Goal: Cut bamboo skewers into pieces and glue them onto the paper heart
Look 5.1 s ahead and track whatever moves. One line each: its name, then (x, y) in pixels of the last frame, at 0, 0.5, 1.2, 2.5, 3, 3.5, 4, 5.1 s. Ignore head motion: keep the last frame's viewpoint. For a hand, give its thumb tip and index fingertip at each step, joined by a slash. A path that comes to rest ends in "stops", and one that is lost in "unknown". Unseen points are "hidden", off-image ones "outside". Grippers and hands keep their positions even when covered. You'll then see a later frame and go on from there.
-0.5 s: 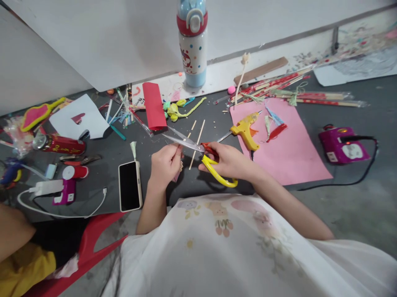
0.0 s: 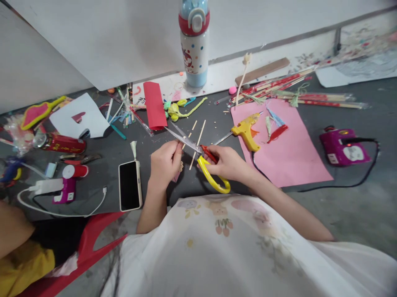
left hand: (180, 146)/(183, 154) (179, 148)/(183, 152) (180, 145)/(181, 158) (184, 143)/(187, 145) (184, 142)/(187, 145) (183, 142)/(185, 147) (180, 143)/(180, 156) (185, 144)/(186, 158)
right hand: (203, 167)/(211, 163) (200, 169)/(207, 164) (199, 169)/(209, 163) (201, 165)/(207, 162) (201, 165)/(209, 162) (199, 164)/(206, 161) (201, 165)/(208, 153) (200, 165)/(213, 158)

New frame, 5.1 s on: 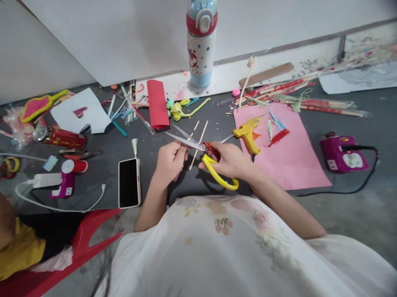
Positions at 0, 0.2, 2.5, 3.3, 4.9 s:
scissors with yellow and red handles: (205, 153) (206, 153) (201, 144) (206, 147) (201, 146)
long bamboo skewer: hidden (171, 161) hidden (171, 155) (165, 153)
left hand: (187, 144)/(187, 158) (187, 146)/(189, 147) (222, 154)/(220, 157) (184, 145)/(186, 148) (238, 160)/(234, 160)

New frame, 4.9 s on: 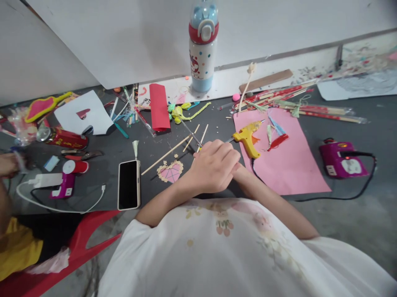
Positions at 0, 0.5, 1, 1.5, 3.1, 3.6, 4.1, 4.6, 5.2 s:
scissors with yellow and red handles: (202, 149) (202, 150) (205, 151) (206, 151) (200, 152) (200, 152) (204, 153) (209, 147) (219, 142)
long bamboo skewer: (166, 155) (166, 156) (166, 156) (171, 159) hidden hidden (165, 157) (167, 152) (171, 149)
left hand: (237, 163)/(233, 163) (233, 164)/(232, 165) (192, 149)/(191, 152) (184, 150)/(188, 145) (239, 160)/(241, 155) (236, 162)/(238, 160) (209, 154)/(212, 153) (191, 142)/(188, 145) (186, 136)/(187, 136)
right hand: (207, 156)/(207, 147) (207, 157)/(208, 148) (196, 158)/(208, 160) (197, 164)/(208, 154) unknown

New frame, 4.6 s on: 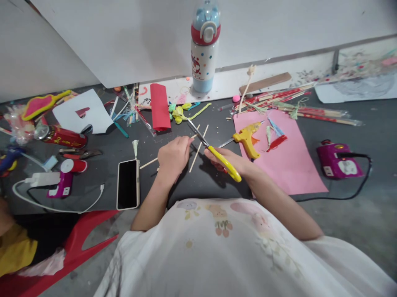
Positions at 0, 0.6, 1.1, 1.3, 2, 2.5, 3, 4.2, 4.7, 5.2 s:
scissors with yellow and red handles: (210, 148) (219, 143) (211, 151) (210, 151) (210, 150) (208, 151) (202, 155) (200, 149) (202, 149) (197, 157)
left hand: (192, 142)/(188, 145) (187, 137)/(188, 136) (185, 138)/(186, 136) (185, 140)/(188, 137) (186, 141)/(190, 138) (187, 140)/(191, 141) (186, 138)/(187, 148) (234, 160)/(230, 161) (236, 158)/(231, 162) (212, 146)/(213, 146)
right hand: (203, 153)/(215, 161) (217, 137)/(217, 156) (203, 161)/(213, 153) (201, 161)/(211, 153) (201, 161)/(212, 155) (197, 157)/(210, 155) (200, 165)/(208, 163) unknown

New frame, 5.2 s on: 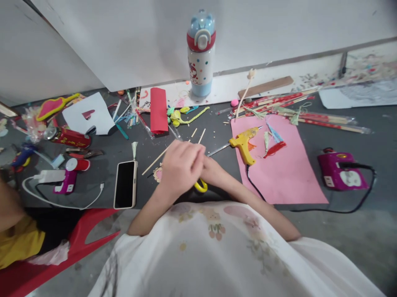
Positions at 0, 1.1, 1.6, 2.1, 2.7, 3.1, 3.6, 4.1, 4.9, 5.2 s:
scissors with yellow and red handles: (190, 161) hidden hidden (233, 123) (237, 121) (237, 120) (239, 120) (237, 121) (251, 117) (256, 116)
long bamboo skewer: (161, 155) hidden hidden (202, 104) (207, 102) (207, 100) (206, 99) (203, 103) (220, 86) (226, 83)
left hand: (201, 152)/(203, 152) (189, 124)/(190, 124) (189, 125)/(189, 125) (189, 125)/(190, 126) (212, 134)/(214, 134) (212, 134)/(213, 134) (206, 139)/(207, 140) (210, 153)/(210, 154) (201, 143)/(201, 141) (199, 152)/(200, 151)

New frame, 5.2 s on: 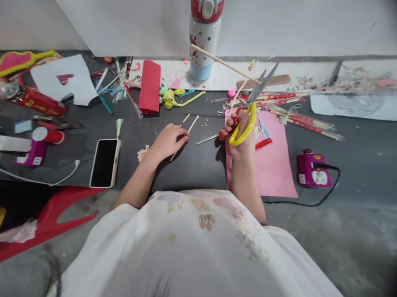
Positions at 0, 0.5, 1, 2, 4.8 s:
scissors with yellow and red handles: (249, 106) (231, 110) (214, 122) (183, 144) (182, 132)
long bamboo skewer: (226, 64) (200, 82) (150, 133) (140, 138) (144, 129)
left hand: (188, 138)/(189, 138) (175, 147)/(177, 148) (167, 131)/(168, 124) (160, 127)/(165, 129) (209, 144)/(199, 154)
right hand: (238, 108)/(234, 117) (221, 113)/(219, 122) unknown

